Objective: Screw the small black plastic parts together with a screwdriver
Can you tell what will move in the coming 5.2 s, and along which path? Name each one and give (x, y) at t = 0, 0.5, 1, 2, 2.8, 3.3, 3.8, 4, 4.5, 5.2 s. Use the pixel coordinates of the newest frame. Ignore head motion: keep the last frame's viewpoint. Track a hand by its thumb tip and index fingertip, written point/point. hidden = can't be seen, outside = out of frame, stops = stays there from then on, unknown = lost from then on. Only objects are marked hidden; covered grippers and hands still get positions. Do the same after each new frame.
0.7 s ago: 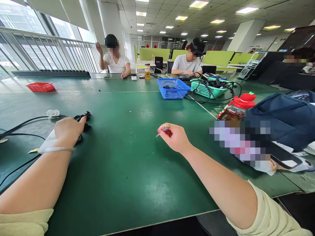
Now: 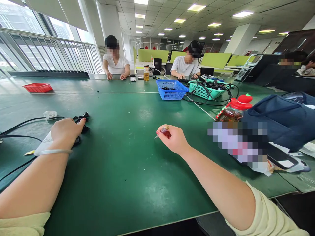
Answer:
flat black plastic base plate: (77, 141) (77, 141) hidden hidden (146, 148) stops
small black plastic mount part: (86, 129) (86, 129) (86, 129) (82, 128) (147, 143) stops
black plastic mount part with knob: (85, 117) (85, 117) (85, 117) (85, 117) (85, 117) (85, 117) (87, 116) (90, 117) (91, 121) (86, 125)
right hand: (158, 132)/(158, 137) (158, 132)/(158, 137) (158, 132)/(158, 137) (158, 133)/(158, 138) (163, 128)/(162, 133) (157, 137)/(157, 142) stops

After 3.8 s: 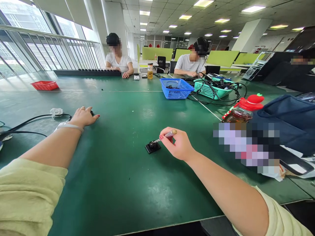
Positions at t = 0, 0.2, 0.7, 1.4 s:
black plastic mount part with knob: (92, 113) (94, 114) (95, 119) (90, 122)
left hand: (100, 115)/(91, 108) (99, 116)/(95, 113) (101, 122)/(98, 118) (88, 117)/(88, 115)

